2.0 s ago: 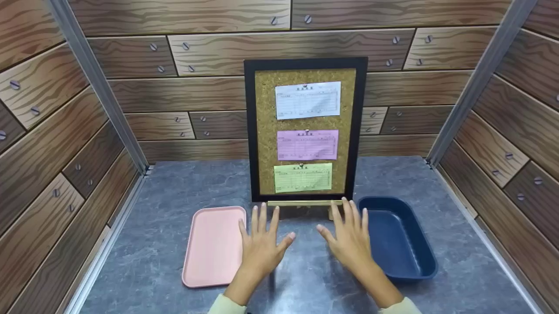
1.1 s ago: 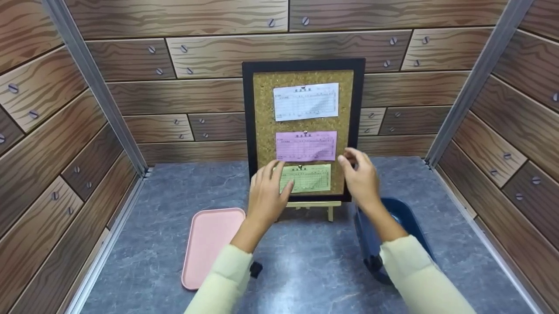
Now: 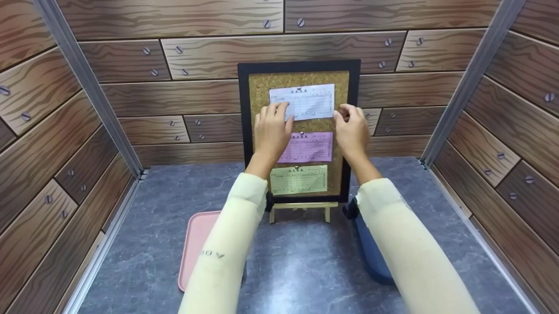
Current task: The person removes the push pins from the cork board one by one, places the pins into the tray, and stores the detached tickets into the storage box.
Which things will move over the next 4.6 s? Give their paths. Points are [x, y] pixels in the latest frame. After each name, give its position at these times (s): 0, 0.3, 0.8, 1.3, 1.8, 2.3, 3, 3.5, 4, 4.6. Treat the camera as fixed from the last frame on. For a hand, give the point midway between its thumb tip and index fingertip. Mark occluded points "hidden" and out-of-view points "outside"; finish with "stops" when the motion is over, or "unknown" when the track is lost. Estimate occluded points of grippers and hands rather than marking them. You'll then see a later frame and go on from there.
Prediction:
left hand: [297, 115] [299, 102] [303, 95] [306, 94] stops

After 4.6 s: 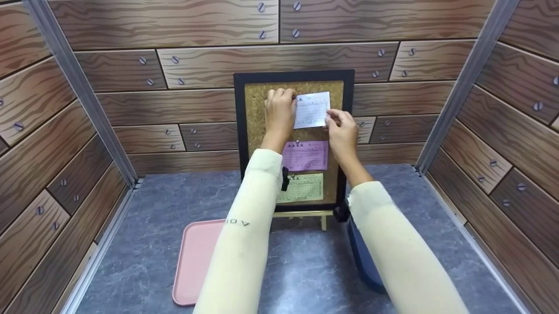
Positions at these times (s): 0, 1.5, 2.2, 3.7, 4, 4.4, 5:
white paper ticket: [300, 112] [303, 113] [307, 111] [355, 140] [369, 157] [379, 172] [385, 192]
left hand: [304, 104] [303, 112] [284, 123] [240, 186] [236, 199] [232, 213] [231, 232]
right hand: [333, 120] [337, 121] [337, 123] [386, 156] [397, 171] [405, 185] [410, 204]

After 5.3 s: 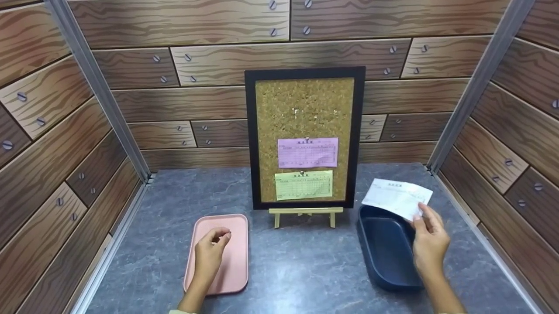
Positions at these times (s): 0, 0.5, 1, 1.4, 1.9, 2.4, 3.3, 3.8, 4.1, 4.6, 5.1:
white paper ticket: [397, 199] [396, 213] [397, 220] [396, 223] [397, 232] [394, 239] [384, 250] [379, 251] stops
left hand: [239, 234] [236, 244] [236, 249] [236, 252] [237, 253] [237, 254] [238, 254] [238, 250] [242, 243] [252, 225] [264, 210]
right hand: [422, 212] [420, 225] [420, 232] [421, 236] [422, 243] [415, 243] [405, 261] [403, 249] [397, 238] [390, 229] [381, 216]

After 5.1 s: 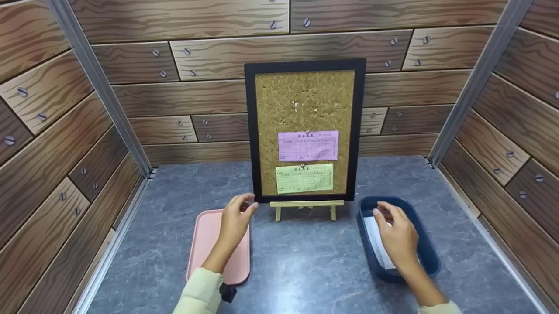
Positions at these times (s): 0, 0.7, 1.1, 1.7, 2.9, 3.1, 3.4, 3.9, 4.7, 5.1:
left hand: [265, 203] [281, 184] [292, 172] [305, 154] [316, 137] stops
right hand: [382, 208] [368, 188] [361, 178] [354, 163] [344, 147] [345, 147] [340, 148] stops

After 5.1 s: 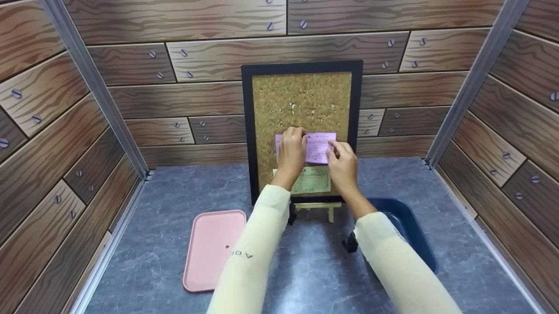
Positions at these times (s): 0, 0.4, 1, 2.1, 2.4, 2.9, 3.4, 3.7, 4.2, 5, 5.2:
left hand: [313, 140] [314, 139] [313, 139] [314, 139] [314, 140] [315, 140] [315, 140] [314, 140] [315, 141] [312, 149] [308, 155]

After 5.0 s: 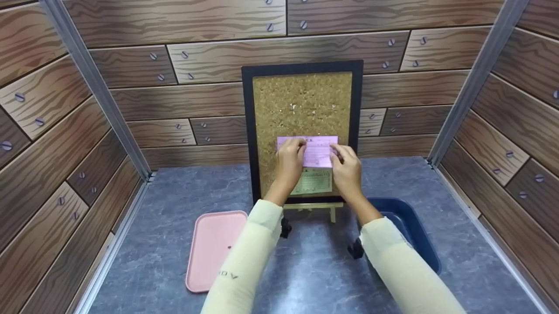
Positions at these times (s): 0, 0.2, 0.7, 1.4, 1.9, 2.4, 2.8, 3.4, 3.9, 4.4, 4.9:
pink paper ticket: [307, 152] [312, 153] [332, 158] [386, 182] [400, 210] [404, 226] [400, 230] [394, 235] [394, 244] [386, 246] [386, 246]
left hand: [313, 149] [309, 155] [286, 178] [246, 219] [231, 236] [226, 248] [226, 252] [230, 254] [230, 254] [230, 241] [250, 218]
right hand: [337, 153] [341, 155] [365, 164] [420, 195] [431, 223] [432, 236] [425, 236] [416, 238] [427, 241] [416, 231] [387, 211]

